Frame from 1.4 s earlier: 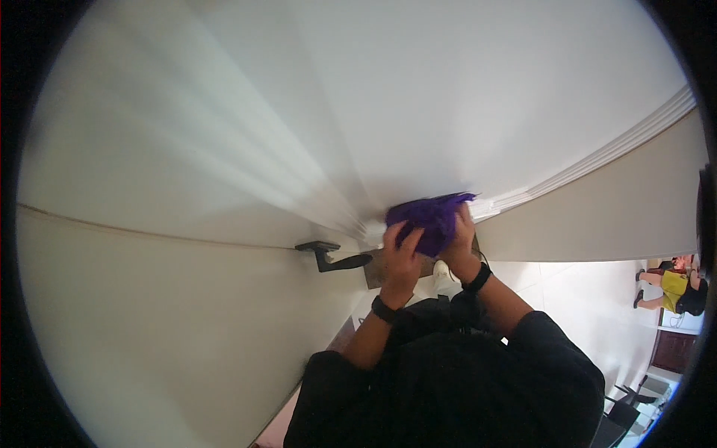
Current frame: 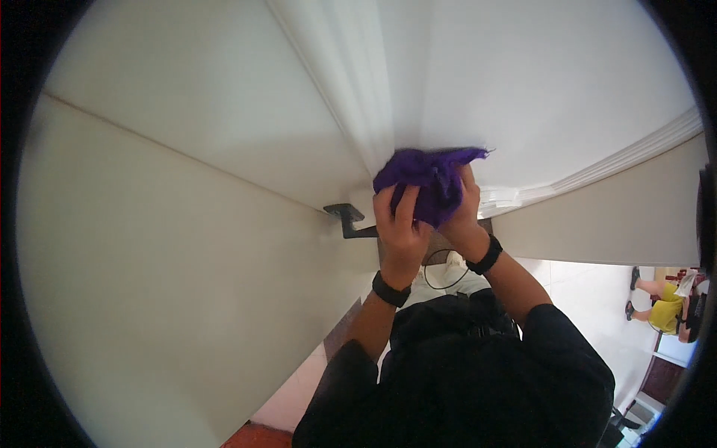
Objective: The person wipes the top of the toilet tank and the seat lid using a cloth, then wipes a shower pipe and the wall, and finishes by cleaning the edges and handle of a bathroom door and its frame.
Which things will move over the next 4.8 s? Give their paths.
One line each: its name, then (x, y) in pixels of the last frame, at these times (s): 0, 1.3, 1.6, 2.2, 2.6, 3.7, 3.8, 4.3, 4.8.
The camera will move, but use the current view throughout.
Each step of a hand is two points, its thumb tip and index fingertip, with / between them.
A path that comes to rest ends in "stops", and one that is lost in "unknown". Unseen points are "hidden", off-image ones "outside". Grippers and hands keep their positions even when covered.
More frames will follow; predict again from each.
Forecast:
purple cloth: (427, 183) (501, 224) (482, 226) (457, 222) (497, 214) (518, 214) (512, 216) (485, 219) (491, 220)
left hand: (412, 212)/(410, 184) (493, 238)/(498, 227) (474, 237)/(480, 230) (453, 235)/(454, 225) (489, 227)/(494, 219) (511, 225)/(517, 217) (505, 226)/(511, 218) (481, 229)/(486, 220) (486, 229)/(491, 222)
right hand: (418, 191)/(424, 167) (515, 223)/(506, 215) (480, 229)/(484, 222) (461, 226)/(462, 218) (494, 218)/(500, 211) (515, 217)/(518, 211) (510, 218)/(513, 212) (486, 224)/(489, 213) (489, 224)/(492, 216)

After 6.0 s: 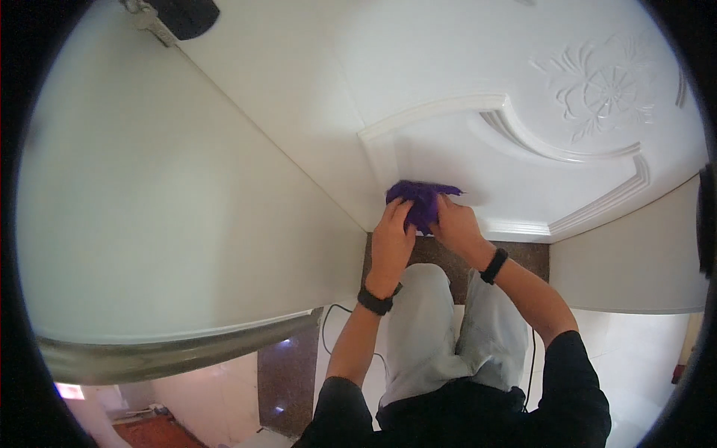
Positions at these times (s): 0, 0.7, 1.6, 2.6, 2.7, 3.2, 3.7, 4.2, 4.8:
purple cloth: (420, 202) (370, 154) (448, 129) (366, 228) (342, 245) (281, 235) (268, 324) (297, 317) (310, 251)
left hand: (408, 222)/(407, 199) (372, 188)/(352, 153) (426, 171)/(429, 124) (366, 257)/(356, 232) (347, 281)/(330, 254) (320, 272)/(285, 243) (303, 347)/(260, 337) (313, 338)/(288, 326) (333, 278)/(313, 253)
right hand: (431, 220)/(432, 196) (393, 187)/(389, 144) (458, 174)/(462, 138) (393, 244)/(381, 225) (372, 259)/(355, 239) (293, 248)/(286, 220) (288, 329)/(268, 313) (313, 320)/(295, 308) (318, 265)/(311, 253)

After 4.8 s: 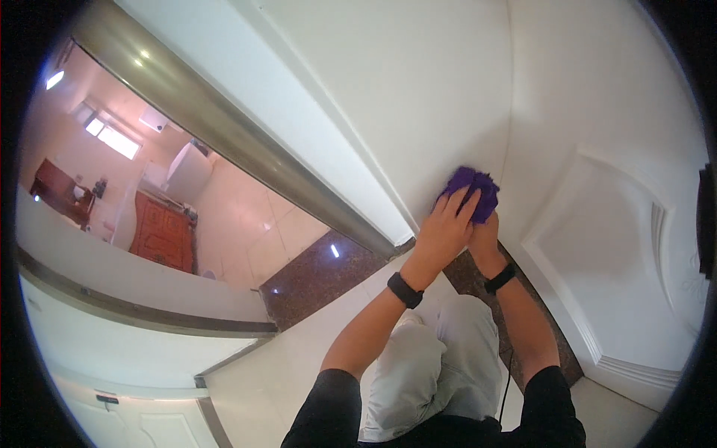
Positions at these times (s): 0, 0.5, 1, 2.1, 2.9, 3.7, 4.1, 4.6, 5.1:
purple cloth: (470, 192) (377, 205) (422, 220) (227, 109) (98, 156) (60, 252) (84, 227) (63, 255) (75, 267)
left hand: (468, 224)/(478, 192) (396, 236)/(368, 207) (418, 242)/(401, 217) (209, 134)/(201, 109) (90, 186)/(87, 161) (62, 239)/(54, 245) (81, 217)/(74, 218) (67, 245)/(58, 250) (75, 253)/(69, 263)
right hand: (463, 207)/(466, 195) (402, 217)/(401, 193) (426, 239)/(428, 217) (243, 131)/(253, 89) (98, 188)/(109, 151) (65, 249)/(65, 250) (93, 222)/(92, 231) (66, 255)/(65, 255) (80, 268)/(77, 269)

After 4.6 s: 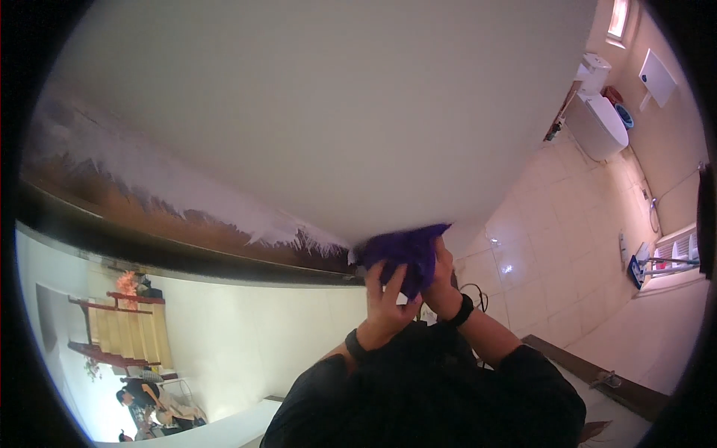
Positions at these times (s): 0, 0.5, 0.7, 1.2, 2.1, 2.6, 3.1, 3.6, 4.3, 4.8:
purple cloth: (402, 256) (398, 261) (414, 252) (449, 253) (423, 254) (457, 241) (416, 302) (349, 296) (360, 303) (356, 295)
left hand: (416, 291)/(402, 263) (412, 292)/(396, 264) (428, 286)/(412, 255) (459, 281)/(455, 256) (422, 282)/(422, 255) (454, 272)/(455, 241) (400, 336)/(399, 315) (340, 313)/(321, 292) (320, 310)/(303, 299) (341, 307)/(338, 295)
right hand: (408, 253)/(412, 234) (401, 272)/(401, 252) (416, 257)/(419, 237) (448, 262)/(449, 250) (421, 258)/(426, 245) (464, 239)/(471, 227) (429, 292)/(423, 270) (384, 294)/(360, 267) (394, 307)/(406, 280) (362, 289)/(374, 273)

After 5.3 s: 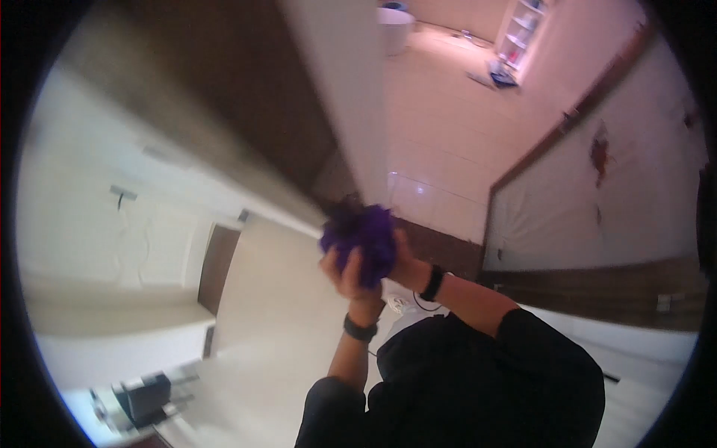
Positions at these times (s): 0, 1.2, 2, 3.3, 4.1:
purple cloth: (361, 241) (628, 285) (637, 275) (611, 248) (603, 234)
left hand: (365, 254)/(353, 246) (619, 278)/(638, 272) (637, 259)/(656, 257) (606, 236)/(623, 241) (594, 221)/(613, 226)
right hand: (357, 249)/(352, 230) (629, 296)/(632, 292) (628, 304)/(635, 298) (604, 256)/(613, 258) (594, 245)/(600, 244)

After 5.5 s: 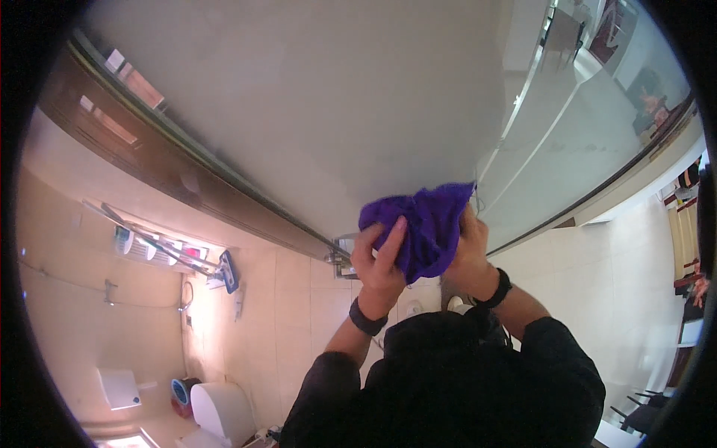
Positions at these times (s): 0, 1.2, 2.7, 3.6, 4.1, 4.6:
purple cloth: (420, 230) (607, 209) (633, 111) (635, 119) (643, 108) (640, 119)
left hand: (409, 240)/(400, 219) (595, 223)/(605, 206) (633, 113)/(634, 101) (635, 116)/(639, 107) (641, 109)/(645, 99) (641, 116)/(643, 107)
right hand: (420, 238)/(423, 213) (610, 212)/(612, 196) (631, 110)/(624, 106) (628, 120)/(621, 116) (645, 108)/(635, 103) (636, 123)/(629, 116)

